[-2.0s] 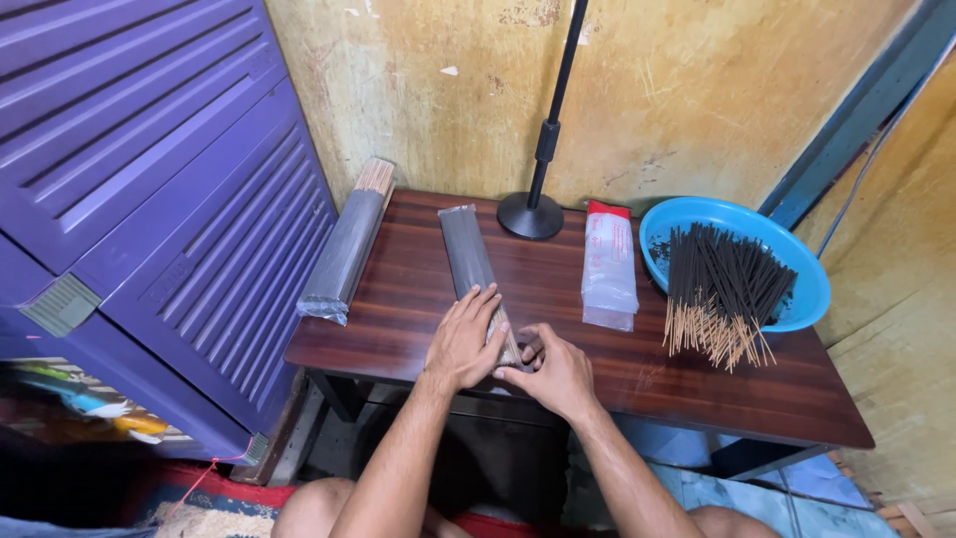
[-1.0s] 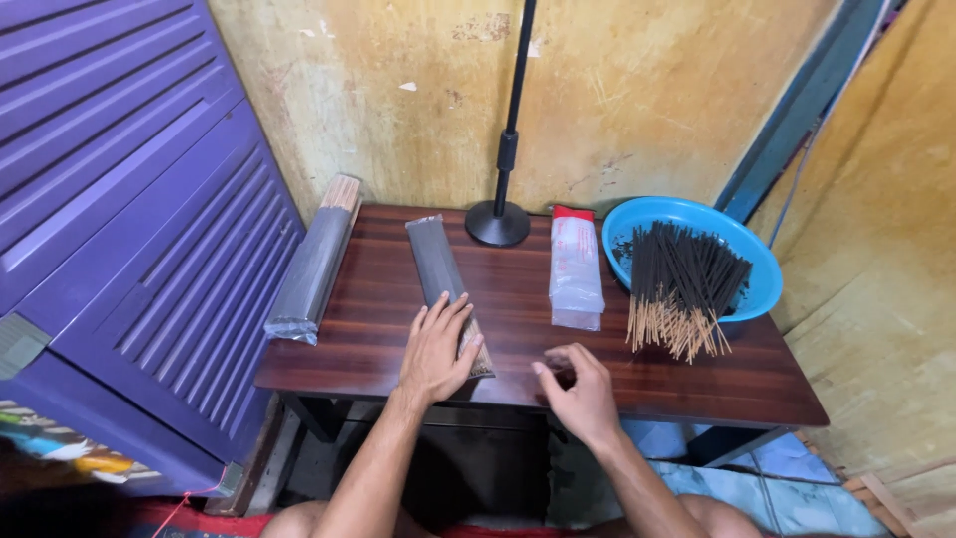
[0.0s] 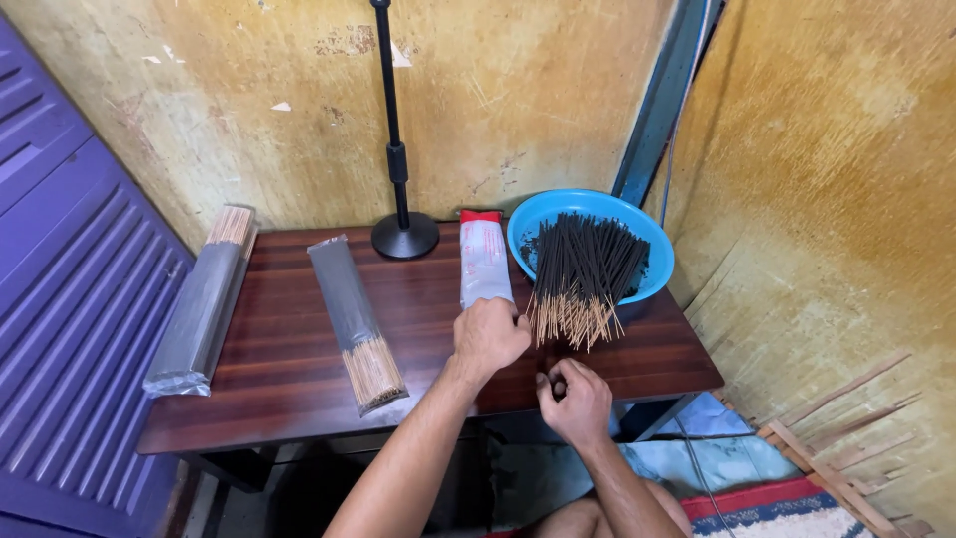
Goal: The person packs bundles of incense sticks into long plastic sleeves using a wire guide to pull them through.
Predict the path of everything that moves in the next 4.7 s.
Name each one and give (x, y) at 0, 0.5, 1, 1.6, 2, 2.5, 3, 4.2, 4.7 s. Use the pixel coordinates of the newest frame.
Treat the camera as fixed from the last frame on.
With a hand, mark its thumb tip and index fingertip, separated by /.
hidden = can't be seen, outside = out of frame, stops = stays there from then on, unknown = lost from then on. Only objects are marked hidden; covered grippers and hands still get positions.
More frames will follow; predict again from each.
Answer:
single black incense stick: (535, 279) (479, 314) (373, 368) (350, 393) (367, 415) (391, 448) (436, 473) (425, 487) (424, 491)
left hand: (518, 323)/(506, 332) (450, 393)/(444, 403) (360, 407)/(365, 387) (382, 404)/(388, 394) (344, 403)/(356, 388) (339, 400)/(351, 393) (364, 409)/(354, 388) (367, 397)/(363, 384) (383, 402)/(385, 417)
right hand: (544, 379)/(556, 388) (485, 373)/(476, 382) (417, 432)/(407, 430) (402, 446)/(406, 425) (407, 457)/(409, 439) (404, 469)/(404, 451) (426, 448)/(424, 436) (409, 448)/(406, 443) (399, 444)/(399, 438)

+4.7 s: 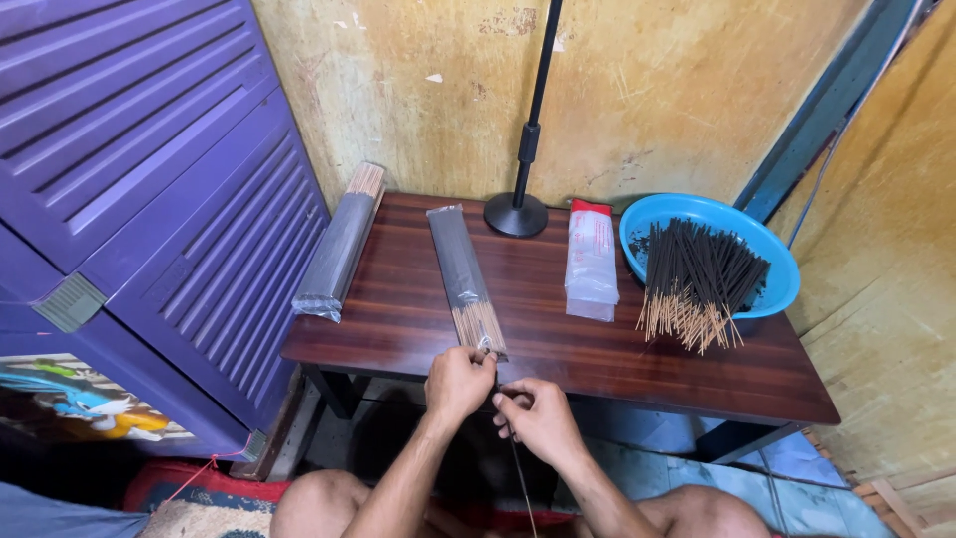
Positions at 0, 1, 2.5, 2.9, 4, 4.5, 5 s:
single black incense stick: (515, 448) (497, 397) (490, 350) (489, 353) hidden hidden hidden
left hand: (488, 360)/(485, 375) (470, 338)/(467, 357) (483, 319)/(476, 286) stops
right hand: (499, 400)/(497, 396) (496, 383)/(490, 380) (499, 365)/(502, 352) (492, 360)/(496, 347) (495, 356)/(512, 332) stops

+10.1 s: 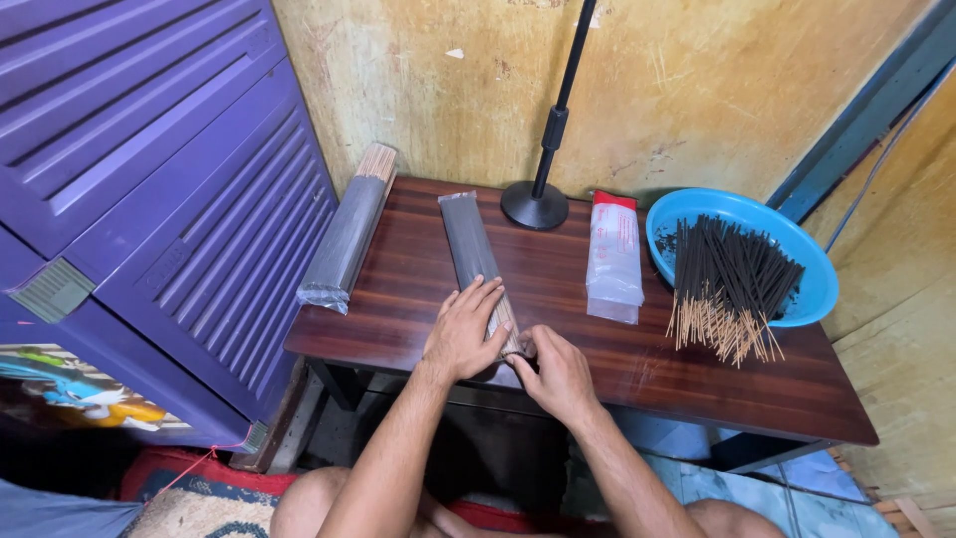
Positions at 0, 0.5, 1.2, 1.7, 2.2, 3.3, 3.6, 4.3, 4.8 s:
single black incense stick: hidden hidden hidden hidden hidden hidden hidden (608, 300) (539, 314)
left hand: (506, 327)/(500, 291) (507, 328)/(501, 291) (507, 325)/(501, 290) (506, 327)/(500, 291) (505, 327)/(499, 291) (525, 325)/(515, 297) (657, 335)/(634, 344) (573, 382)/(565, 396) (536, 412)/(523, 425)
right hand: (514, 363)/(522, 345) (509, 365)/(524, 341) (520, 363)/(524, 346) (518, 360)/(522, 345) (522, 359)/(524, 346) (655, 379)/(657, 386) (675, 382)/(679, 387) (627, 373)/(614, 374) (548, 387)/(540, 376)

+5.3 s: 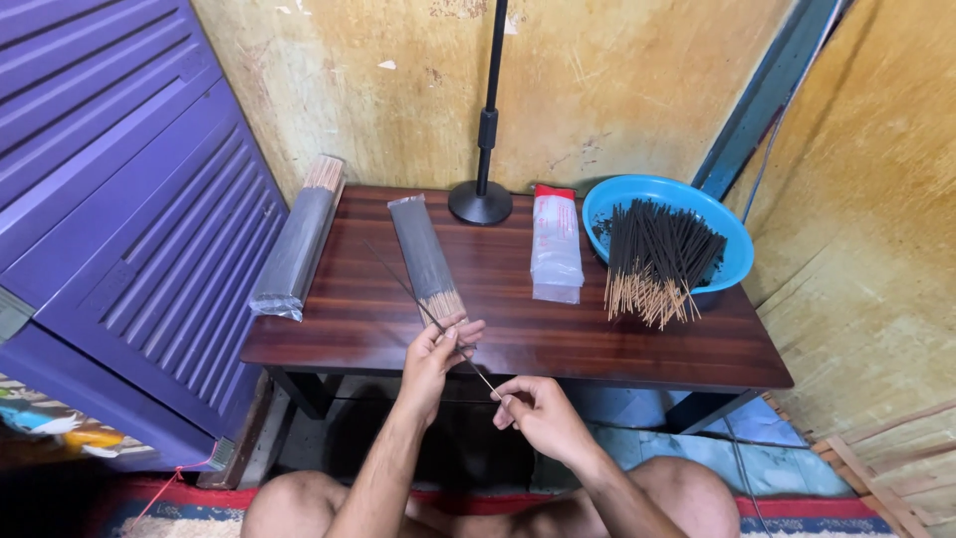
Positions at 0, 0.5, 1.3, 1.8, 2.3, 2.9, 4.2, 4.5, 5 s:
single black incense stick: (432, 317) (451, 354) (490, 400) (510, 422) (503, 442) (488, 434) (470, 401) (461, 386) (450, 356)
left hand: (451, 330)/(461, 314) (442, 338)/(453, 323) (451, 349)/(463, 343) (445, 350)/(443, 330) (441, 348)/(435, 333) (452, 352)/(443, 365) (441, 318)/(436, 297) (445, 311)/(432, 278) (445, 307)/(433, 276)
right hand: (509, 402)/(492, 400) (496, 398)/(485, 387) (479, 400)/(471, 390) (499, 405)/(491, 400) (481, 398)/(477, 393) (462, 378)/(453, 379) (460, 374)/(465, 364) (468, 403)/(471, 389) (461, 383)/(470, 374)

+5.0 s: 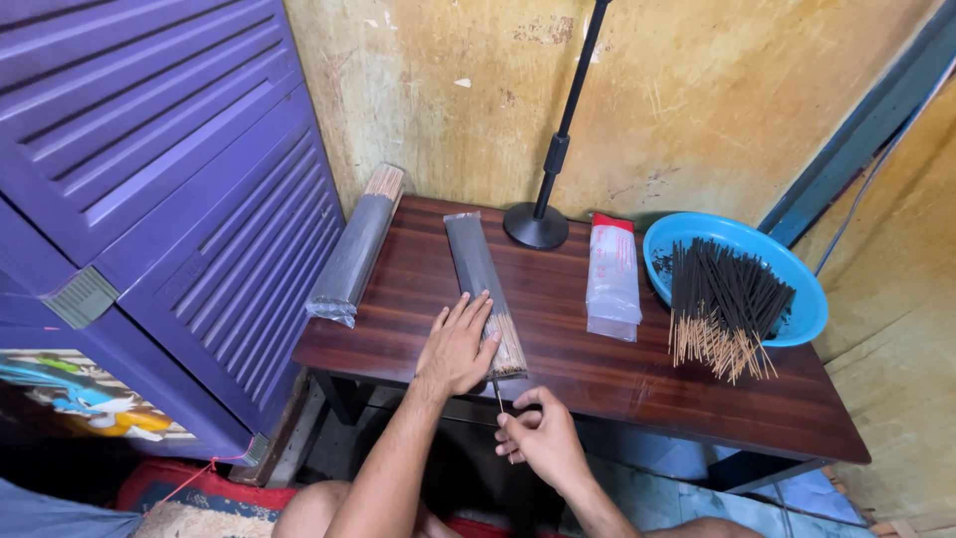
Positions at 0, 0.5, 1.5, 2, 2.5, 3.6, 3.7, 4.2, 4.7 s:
right hand: (505, 417)/(514, 408) (497, 392)/(507, 386) (504, 385)/(516, 352) (502, 380)/(521, 348) (502, 379)/(520, 348) (510, 379)/(527, 349) stops

